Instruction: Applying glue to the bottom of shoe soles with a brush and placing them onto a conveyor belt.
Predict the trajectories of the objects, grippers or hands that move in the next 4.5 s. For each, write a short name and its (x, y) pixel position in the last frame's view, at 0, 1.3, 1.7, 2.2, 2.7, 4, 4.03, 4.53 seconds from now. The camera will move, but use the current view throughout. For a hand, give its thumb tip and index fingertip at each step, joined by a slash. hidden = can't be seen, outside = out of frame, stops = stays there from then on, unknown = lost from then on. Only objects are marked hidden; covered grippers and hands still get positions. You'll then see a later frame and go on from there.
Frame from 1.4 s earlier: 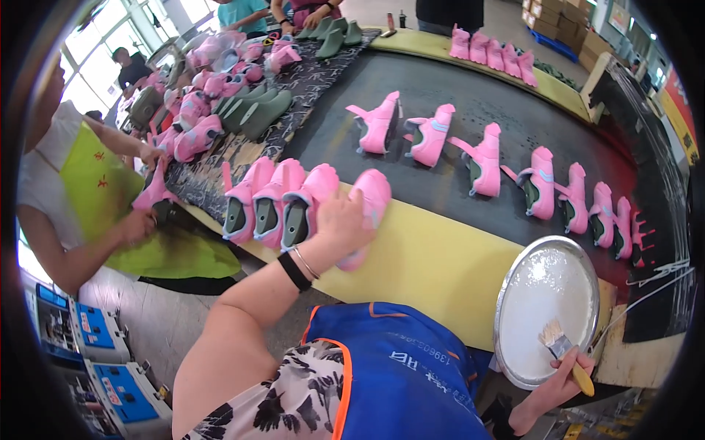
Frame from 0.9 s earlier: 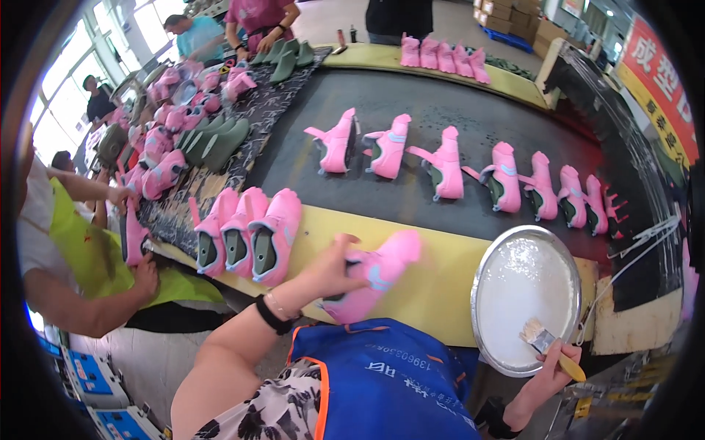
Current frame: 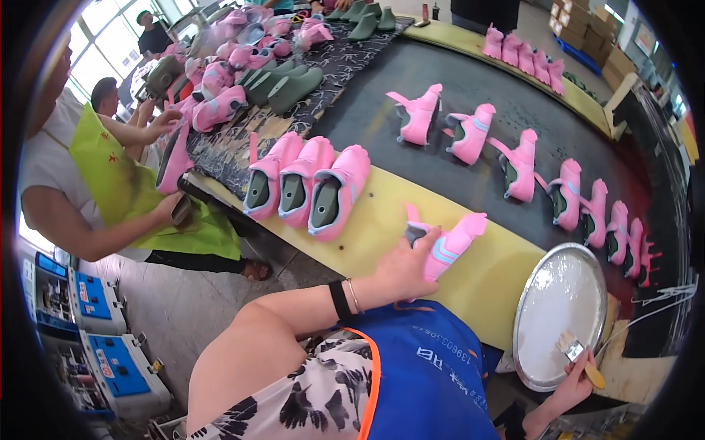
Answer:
yellow-handled glue brush: (580, 359) (574, 364) (574, 360) (576, 360) (566, 340) (585, 351) (584, 353) (565, 363)
pink shoe with light blue stripe: (443, 253) (444, 251) (441, 252) (444, 254) (468, 258) (530, 317) (530, 318) (527, 332)
left hand: (431, 283)/(435, 226) (429, 285)/(432, 229) (432, 288)/(434, 228) (433, 288)/(432, 229) (448, 272)/(458, 254) (527, 321)/(526, 302) (529, 319)/(527, 301) (527, 339)/(526, 320)
right hand: (586, 355)/(587, 350) (578, 358)/(576, 358) (579, 356)/(578, 355) (580, 355)/(579, 355) (559, 336)/(566, 338) (580, 346)/(589, 345) (580, 345)/(589, 343) (558, 356)/(569, 348)

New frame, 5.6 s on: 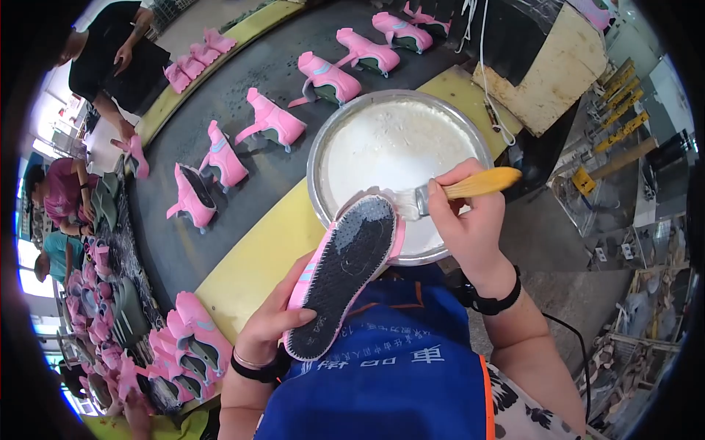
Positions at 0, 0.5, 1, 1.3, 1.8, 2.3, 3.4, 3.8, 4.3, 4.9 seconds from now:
yellow-handled glue brush: (454, 190) (435, 192) (425, 199) (414, 241) (446, 152) (408, 242) (463, 160) (432, 199) (414, 238) (445, 206)
pink shoe with light blue stripe: (343, 273) (342, 256) (338, 249) (331, 248) (331, 256) (332, 287) (325, 281) (330, 278) (319, 263) (213, 244)
left hand: (314, 317)/(334, 251) (327, 304)/(320, 235) (326, 294)/(318, 227) (320, 292)/(314, 228) (313, 303)/(312, 238) (294, 315)/(324, 264) (279, 323)/(314, 261) (290, 325)/(314, 258) (297, 309)/(300, 243) (202, 278)/(223, 248)
right hand: (421, 189)/(431, 187) (411, 185)/(424, 194) (394, 195)/(410, 200) (382, 232)/(401, 240) (410, 153)/(425, 155) (379, 247)/(375, 230) (444, 159)/(447, 153) (405, 197)/(421, 202) (381, 231)/(400, 238) (439, 201)/(448, 196)

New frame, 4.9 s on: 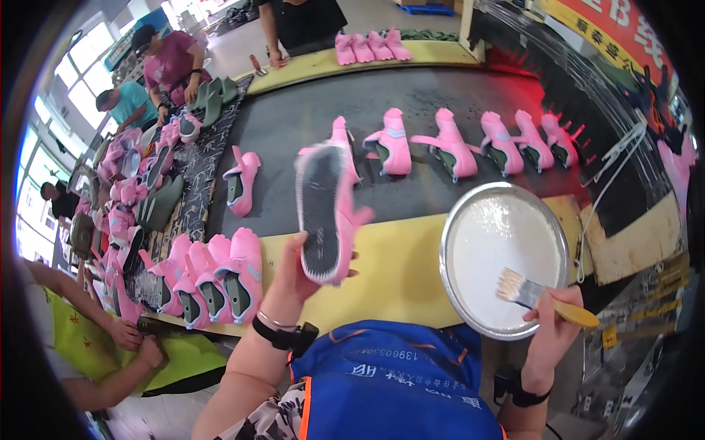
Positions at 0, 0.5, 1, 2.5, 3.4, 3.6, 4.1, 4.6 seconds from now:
yellow-handled glue brush: (545, 299) (564, 296) (549, 268) (550, 286) (535, 303) (524, 312) (529, 301) (539, 287)
pink shoe with light blue stripe: (326, 213) (282, 167) (299, 162) stops
pink shoe with open strap: (242, 181) (242, 181) (228, 177) (355, 256) (481, 315) (484, 318) (490, 319) (487, 313)
left hand: (311, 237)/(339, 224) (296, 176)/(268, 160) (239, 180)/(230, 177) (336, 288)/(317, 235) (433, 318)/(447, 295) (442, 320)/(453, 299) (441, 319)/(455, 297) (430, 331)/(445, 287)
right hand: (543, 294)/(551, 294) (567, 289)/(568, 295) (567, 269)/(564, 285) (546, 279)/(548, 277) (522, 298)/(530, 291) (511, 311)/(521, 303) (518, 296)/(527, 290) (530, 280)/(537, 286)

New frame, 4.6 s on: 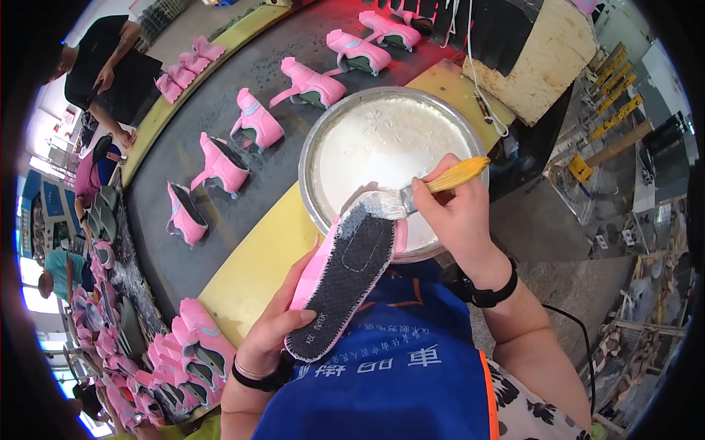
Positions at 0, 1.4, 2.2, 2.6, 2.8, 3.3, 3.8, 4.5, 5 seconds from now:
yellow-handled glue brush: (430, 186) (405, 220) (398, 224) (446, 204) (425, 207) (431, 225) (371, 277) (485, 196) (495, 184)
pink shoe with open strap: (344, 275) (324, 244) (335, 254) (321, 261) (315, 263) (268, 267) (277, 280) (226, 247) (172, 241)
left hand: (313, 317)/(328, 251) (316, 295)/(297, 226) (329, 306)/(309, 233) (299, 310)/(299, 238) (297, 317)/(281, 240) (221, 293)/(293, 274) (238, 314)/(297, 283) (253, 282)/(201, 278) (177, 235)/(163, 249)
right hand: (413, 185)/(426, 186) (379, 217)/(402, 221) (360, 219)/(388, 227) (414, 197)/(430, 202) (396, 201)/(414, 204) (399, 224)/(423, 216) (343, 277)/(370, 266) (488, 188)/(497, 195) (487, 171)/(492, 180)

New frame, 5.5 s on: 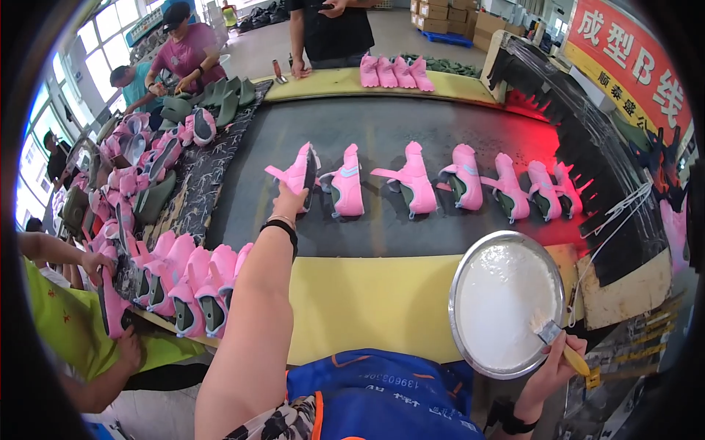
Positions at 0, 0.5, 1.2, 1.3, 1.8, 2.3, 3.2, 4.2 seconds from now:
yellow-handled glue brush: (562, 345) (558, 346) (547, 342) (551, 344) (552, 335) (553, 332) (537, 346) (542, 341)
pink shoe with light blue stripe: (245, 267) (252, 292) (369, 329) (355, 330) (322, 299) (347, 300) (484, 367) (486, 367)
left hand: (309, 192)/(281, 179) (272, 280)/(249, 272) (360, 347)/(361, 318) (357, 339)/(356, 308) (334, 322)/(299, 269) (340, 328)/(326, 278) (439, 359)/(445, 344) (437, 370)/(442, 340)
right hand: (563, 337)/(561, 345) (565, 340)/(561, 347) (553, 337)/(553, 343) (555, 339)/(555, 345) (558, 328)/(557, 330) (553, 328)/(553, 320) (522, 344)/(532, 336) (528, 338)/(533, 335)

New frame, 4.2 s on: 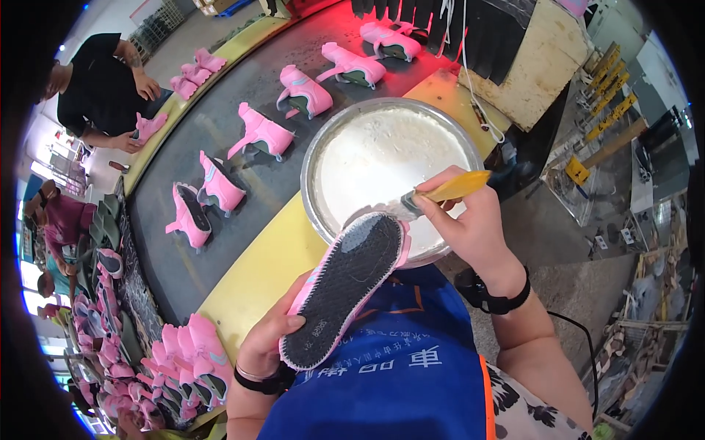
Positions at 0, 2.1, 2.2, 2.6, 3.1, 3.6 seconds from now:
yellow-handled glue brush: (438, 194) (407, 199) (410, 195) (393, 216) (363, 292) (398, 213)
pink shoe with light blue stripe: (344, 288) (323, 272) (322, 273) (320, 276) (317, 280) (316, 293)
left hand: (303, 319)/(331, 270) (313, 330)/(300, 253) (314, 331)/(300, 254) unknown
right hand: (416, 203)/(419, 194) (369, 201)/(395, 210) (369, 195)/(396, 206) (353, 212)/(375, 218) (333, 293)/(352, 291) (373, 207)/(391, 213)

